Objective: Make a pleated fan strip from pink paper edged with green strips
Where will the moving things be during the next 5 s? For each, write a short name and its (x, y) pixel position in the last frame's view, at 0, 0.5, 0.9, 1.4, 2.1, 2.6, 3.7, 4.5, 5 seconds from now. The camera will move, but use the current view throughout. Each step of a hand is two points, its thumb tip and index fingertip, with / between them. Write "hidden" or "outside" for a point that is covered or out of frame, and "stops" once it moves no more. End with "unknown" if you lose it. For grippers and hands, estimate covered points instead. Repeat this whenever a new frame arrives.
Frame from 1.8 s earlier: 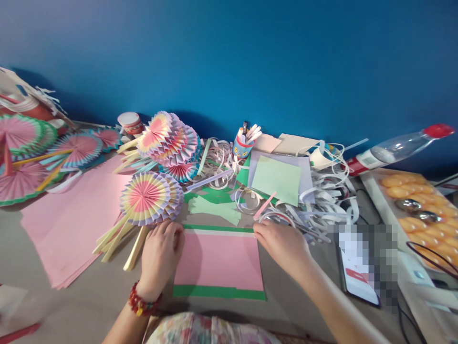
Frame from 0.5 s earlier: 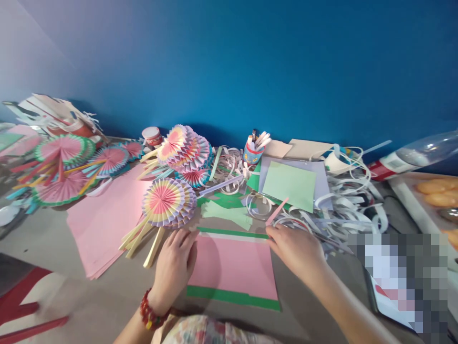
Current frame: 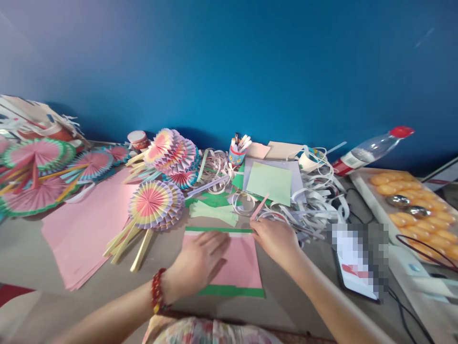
roll of white double-sided tape: (273, 225) (274, 224) (274, 227) (276, 233) (283, 261) (260, 275) (287, 289) (284, 285) (285, 282)
left hand: (224, 258)/(232, 242) (239, 261)/(242, 253) (242, 263)/(248, 247) (244, 265)/(249, 246) (253, 248)/(252, 244) (246, 250)/(243, 255) (185, 270)/(183, 278) (175, 275)/(174, 283) (176, 277)/(175, 283)
right hand: (258, 232)/(257, 231) (260, 235)/(258, 233) (261, 235)/(258, 236) (263, 240)/(259, 242) (279, 261)/(268, 258) (264, 270)/(261, 243) (285, 303)/(283, 301) (271, 291)/(274, 298) (267, 286)/(270, 294)

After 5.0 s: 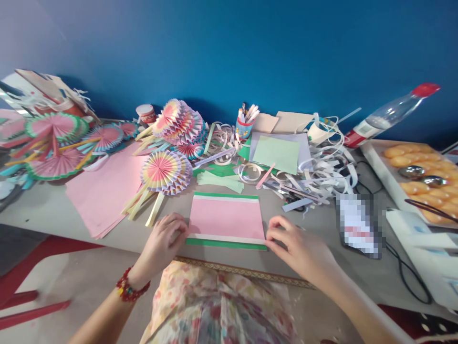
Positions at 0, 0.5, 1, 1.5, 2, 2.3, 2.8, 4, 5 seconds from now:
left hand: (186, 229)/(185, 234) (186, 230)/(186, 235) (186, 231)/(186, 235) (186, 232)/(187, 235) (187, 232)/(186, 234) (187, 232)/(187, 234) (187, 232)/(186, 234) (194, 244)/(206, 234) (249, 286)/(261, 252)

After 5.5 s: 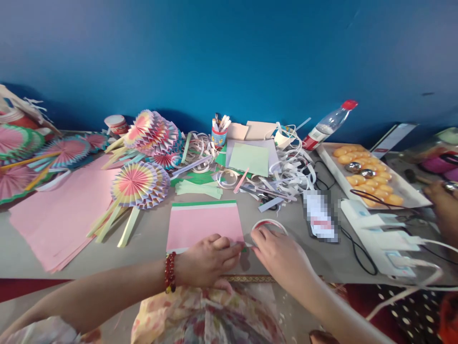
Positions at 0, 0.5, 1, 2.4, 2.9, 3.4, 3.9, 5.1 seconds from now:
pink paper sheet with green edges: (205, 226) (205, 226) (205, 226) (208, 230) (204, 229) (213, 230) (227, 213) (224, 216)
roll of white double-sided tape: (269, 233) (272, 240) (283, 242) (283, 209) stops
left hand: (232, 293)/(239, 257) (232, 292)/(242, 256) (231, 295)/(242, 255) (198, 209)/(207, 199) (179, 233)/(178, 206) (183, 216)/(188, 202) (199, 178)/(202, 177) (205, 195)/(208, 198)
right hand: (261, 245)/(256, 240) (262, 249)/(263, 252) (271, 248)/(277, 259) (261, 217)/(252, 207) (225, 232)/(222, 206) (231, 225)/(226, 203) (222, 188)/(212, 177) (216, 190)/(211, 191)

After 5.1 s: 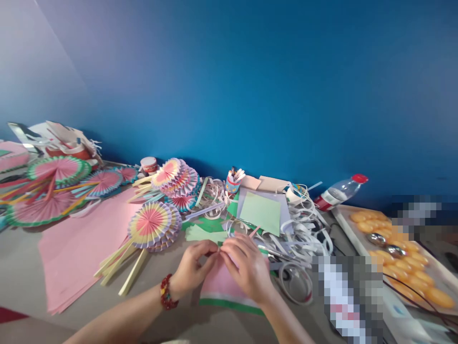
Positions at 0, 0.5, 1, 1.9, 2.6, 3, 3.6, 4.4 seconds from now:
pink paper sheet with green edges: (230, 281) (229, 281) (229, 282) (229, 281) (230, 283) (239, 273) (226, 261) (239, 285)
white tape backing strip: hidden hidden hidden hidden hidden (253, 236) (348, 243) hidden
left hand: (215, 253)/(217, 257) (214, 256)/(220, 256) (214, 255)/(219, 257) (214, 257)/(221, 259) (214, 258)/(219, 261) (203, 241)/(205, 244) (197, 233)/(198, 232) (204, 273)/(201, 275)
right hand: (226, 251)/(221, 251) (225, 253)/(219, 250) (226, 254)/(219, 252) (226, 257)/(219, 255) (229, 254)/(222, 256) (269, 235)/(269, 236) (352, 243)/(357, 250) (244, 258)/(233, 224)

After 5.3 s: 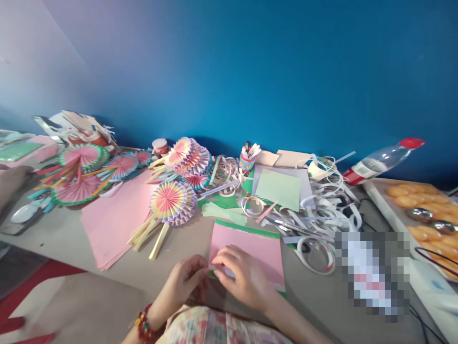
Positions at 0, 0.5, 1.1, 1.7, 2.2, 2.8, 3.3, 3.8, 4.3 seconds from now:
left hand: (210, 267)/(205, 276) (211, 271)/(208, 279) (209, 273)/(208, 283) (209, 271)/(209, 280) (212, 262)/(211, 272) (217, 259)/(216, 269) stops
right hand: (221, 269)/(215, 266) (217, 271)/(214, 275) (215, 273)/(214, 276) (218, 273)/(213, 275) (220, 264)/(216, 269) (226, 260)/(221, 264) stops

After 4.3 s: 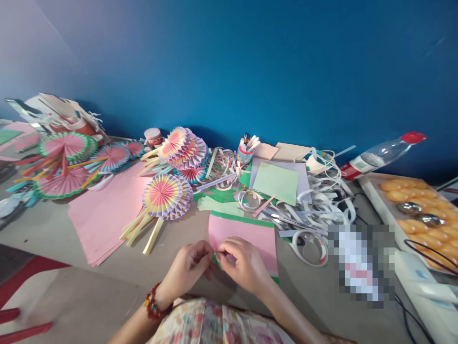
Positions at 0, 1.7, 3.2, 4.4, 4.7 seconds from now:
pink paper sheet with green edges: (243, 246) (218, 249) (225, 252) (228, 255) (228, 255)
left hand: (213, 254)/(212, 262) (182, 270)/(179, 286) (198, 253)/(205, 252) (220, 207)/(222, 207) (222, 204)/(223, 205)
right hand: (224, 254)/(220, 259) (337, 204)/(336, 194) (264, 252)/(254, 251) (246, 215)/(238, 211) (241, 209)/(237, 205)

